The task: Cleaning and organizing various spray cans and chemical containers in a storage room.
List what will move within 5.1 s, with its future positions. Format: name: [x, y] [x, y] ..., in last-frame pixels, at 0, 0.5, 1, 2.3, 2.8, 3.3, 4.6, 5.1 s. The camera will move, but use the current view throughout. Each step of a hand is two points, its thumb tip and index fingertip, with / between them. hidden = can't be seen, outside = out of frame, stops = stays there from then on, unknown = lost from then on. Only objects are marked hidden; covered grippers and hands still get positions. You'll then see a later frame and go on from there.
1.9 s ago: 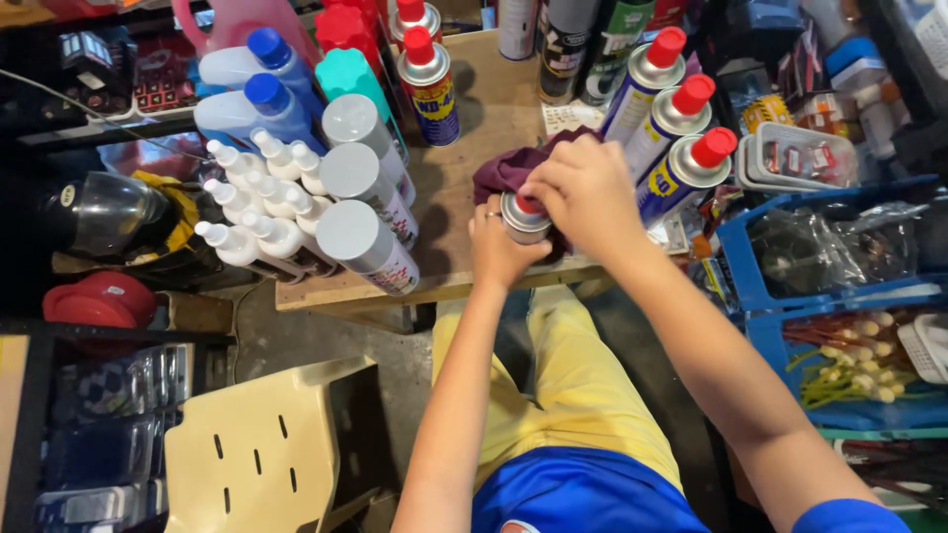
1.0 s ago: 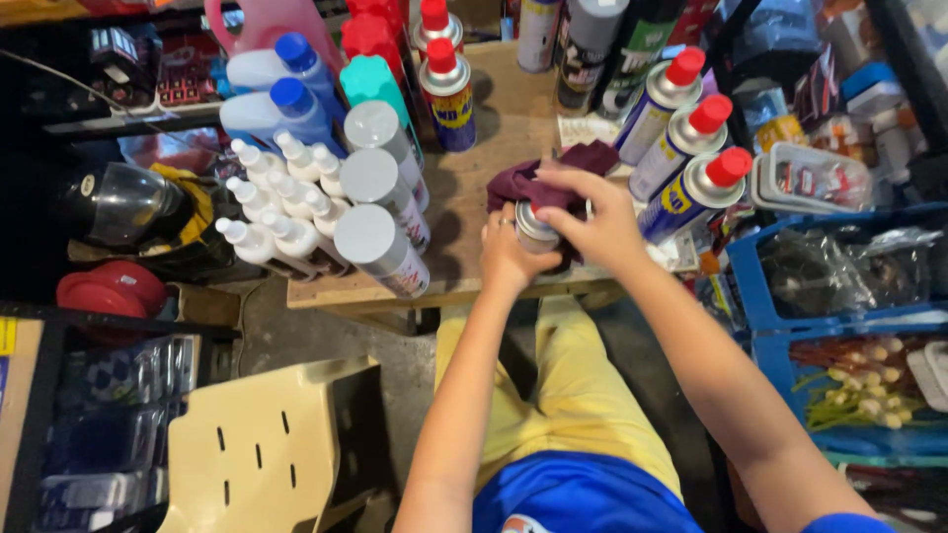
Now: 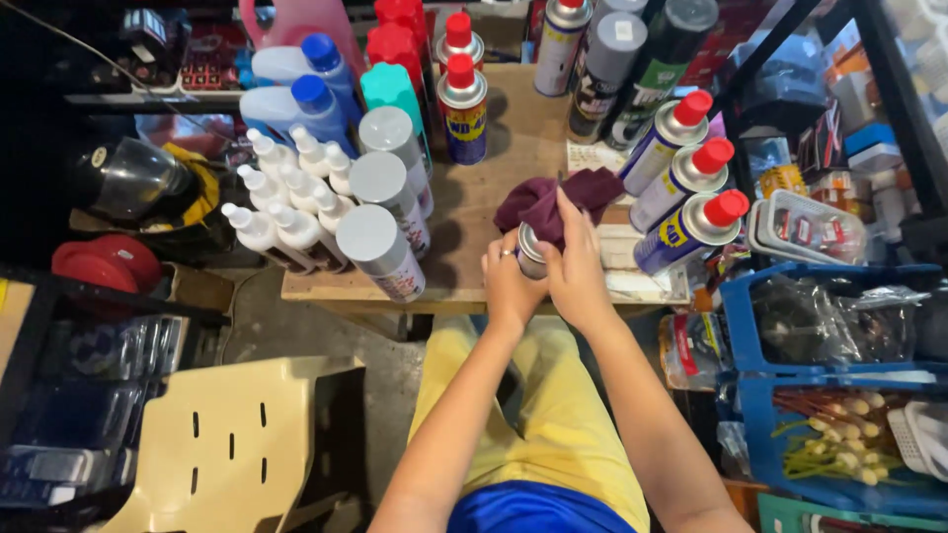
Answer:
WD-40 spray can with red cap: [533, 252] [532, 249] [537, 244] [530, 240] [530, 254] [529, 239] [536, 232] [539, 240]
maroon cloth: [555, 204] [557, 201] [568, 209] [559, 206] [561, 206] [563, 201] [577, 203] [579, 194]
left hand: [556, 275]/[523, 233] [557, 278]/[521, 228] [554, 280]/[524, 229] [564, 268]/[529, 225] [557, 268]/[525, 230] [555, 262]/[524, 218] [557, 260]/[533, 215] [574, 261]/[544, 216]
right hand: [542, 239]/[559, 191] [541, 235]/[554, 198] [557, 228]/[566, 201] [570, 251]/[538, 211] [523, 227]/[545, 198] [533, 237]/[557, 192] [566, 230]/[559, 211] [541, 222]/[571, 181]

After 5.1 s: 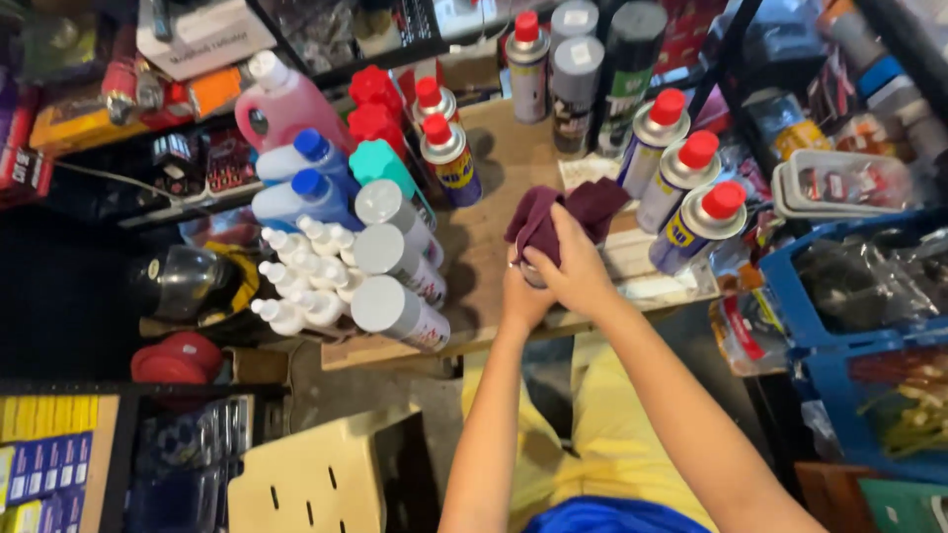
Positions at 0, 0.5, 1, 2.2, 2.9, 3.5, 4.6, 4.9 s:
maroon cloth: [560, 216] [572, 225] [571, 236] [571, 232] [569, 232] [576, 229] [563, 226] [565, 228]
left hand: [573, 278]/[535, 239] [551, 296]/[526, 240] [570, 314]/[519, 247] [547, 320]/[551, 272] [561, 298]/[519, 252] [557, 296]/[528, 251] [556, 300]/[513, 235] [564, 283]/[517, 248]
right hand: [529, 250]/[550, 205] [539, 295]/[543, 250] [521, 304]/[550, 249] [528, 290]/[530, 242] [523, 278]/[541, 242] [532, 266]/[566, 237] [526, 275]/[546, 224] [526, 285]/[546, 237]

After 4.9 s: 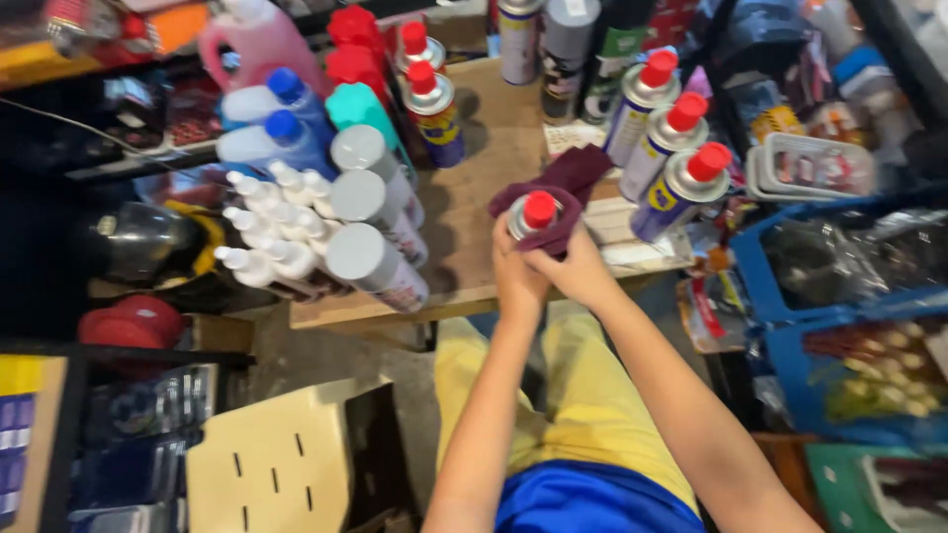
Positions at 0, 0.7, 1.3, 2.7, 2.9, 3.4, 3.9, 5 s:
WD-40 spray can with red cap: [535, 225] [529, 240] [531, 234] [540, 244] [543, 234] [520, 266] [589, 273] [458, 185]
maroon cloth: [558, 192] [563, 191] [564, 184] [559, 190] [561, 185] [549, 212] [539, 211] [544, 246]
left hand: [556, 249]/[509, 213] [550, 279]/[528, 212] [549, 265]/[534, 221] [554, 290]/[498, 198] [583, 244]/[539, 181] [546, 272]/[513, 252] [610, 276]/[598, 239] [489, 202]/[422, 186]
right hand: [518, 250]/[539, 202] [519, 238]/[523, 194] [517, 245]/[515, 196] [521, 285]/[540, 230] [520, 281]/[533, 235] [522, 301]/[535, 237] [553, 262]/[554, 243] [555, 249]/[563, 251]

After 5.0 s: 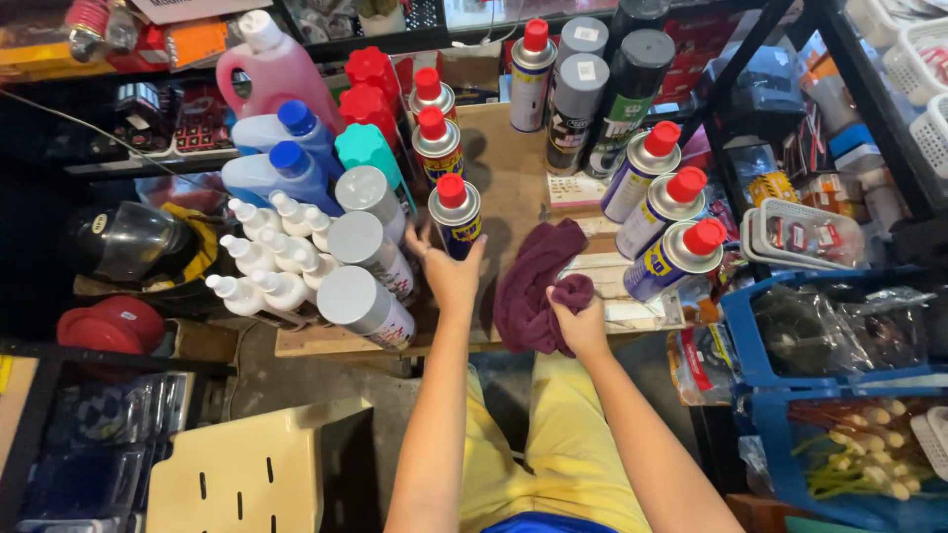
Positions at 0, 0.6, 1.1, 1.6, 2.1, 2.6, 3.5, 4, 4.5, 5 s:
WD-40 spray can with red cap: [458, 221] [445, 210] [444, 201] stops
WD-40 spray can with red cap: [671, 261] [671, 261] [671, 261] [671, 261] [677, 249] [647, 266] hidden hidden [523, 253] [520, 258]
maroon cloth: [538, 287] [538, 286] [539, 284] [544, 281] [533, 280] [568, 386] [601, 305] [608, 300] [603, 312] [594, 313]
left hand: [487, 240]/[421, 217] [481, 235]/[425, 230] [469, 227]/[427, 222] [478, 254]/[441, 238] [702, 310]/[656, 230] [651, 295]/[627, 243] [546, 284]/[516, 250] [548, 277]/[515, 235] [548, 280]/[518, 240] [551, 289]/[521, 249]
right hand: [549, 292]/[557, 295] [551, 290]/[559, 293] [550, 291]/[558, 297] [553, 289]/[560, 295] [555, 287]/[563, 289] [590, 404]/[589, 391] [503, 342]/[514, 256] [502, 294]/[537, 213] [501, 304]/[541, 243] [499, 316]/[536, 249]

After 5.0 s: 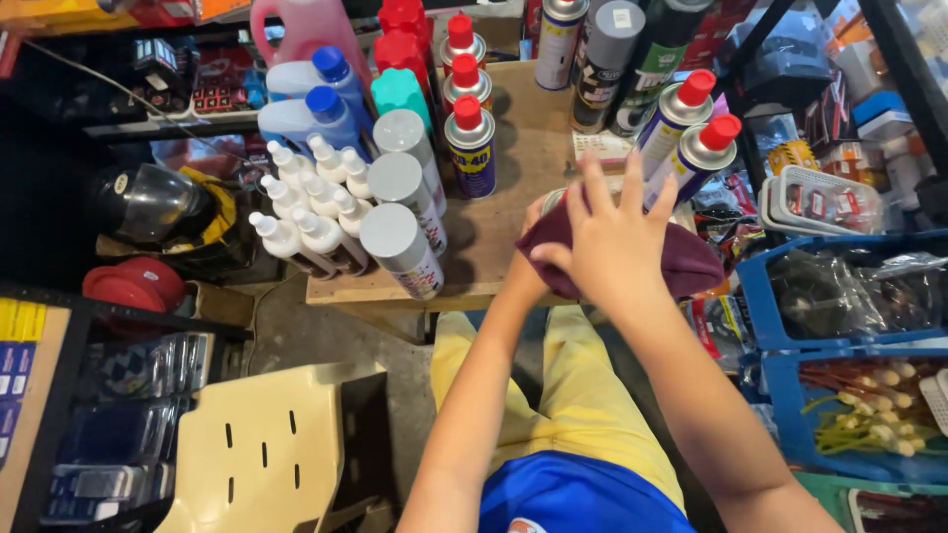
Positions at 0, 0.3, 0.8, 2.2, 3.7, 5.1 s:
WD-40 spray can with red cap: [551, 207] [552, 206] hidden [539, 237] [519, 263] [543, 231]
left hand: [586, 231]/[554, 195] [584, 228]/[552, 199] [583, 231]/[561, 197] [579, 257]/[532, 205] [544, 284]/[498, 241] [558, 239]/[527, 245]
right hand: [535, 255]/[572, 191] [543, 258]/[578, 195] [527, 178]/[569, 148] [558, 237]/[557, 227] [560, 222]/[557, 234] [567, 247]/[565, 224]

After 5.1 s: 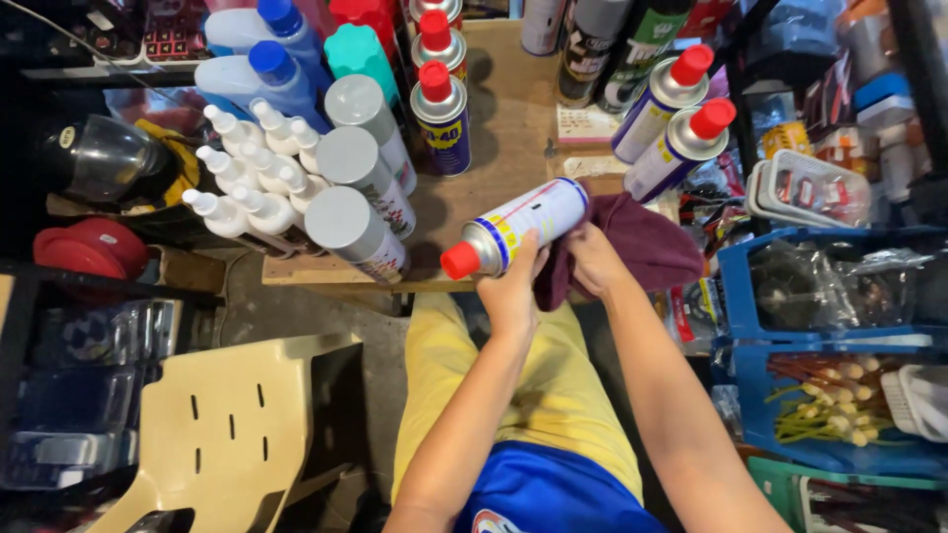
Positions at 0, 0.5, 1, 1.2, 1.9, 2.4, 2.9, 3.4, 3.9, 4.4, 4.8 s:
WD-40 spray can with red cap: [523, 225] [584, 265] [479, 209] [452, 196] [448, 176] stops
WD-40 spray can with red cap: [677, 152] [677, 152] [677, 152] [677, 152] [677, 152] [677, 152] [693, 149] [650, 154] [566, 198] [548, 219] [533, 237]
maroon cloth: [630, 247] [648, 247] [627, 250] [625, 251] [633, 254] [641, 252] [640, 262] [641, 253] [660, 182] [644, 247] [635, 252]
left hand: [541, 232]/[508, 235] [600, 298]/[565, 237] [521, 213]/[456, 186] [488, 201]/[415, 184] [480, 202]/[422, 190] [504, 229]/[443, 213] [706, 207]/[667, 130] [681, 179]/[634, 134] [576, 225]/[549, 167] [571, 242]/[547, 201] [553, 263]/[521, 216]
right hand: [552, 237]/[551, 213] [582, 216]/[549, 231] [598, 205]/[573, 256] [597, 209]/[572, 256] [599, 212]/[578, 253] [607, 210]/[578, 255] [622, 209]/[602, 222] [594, 214]/[577, 220] [769, 127]/[722, 96] [533, 168]/[550, 177] [506, 148]/[532, 169]

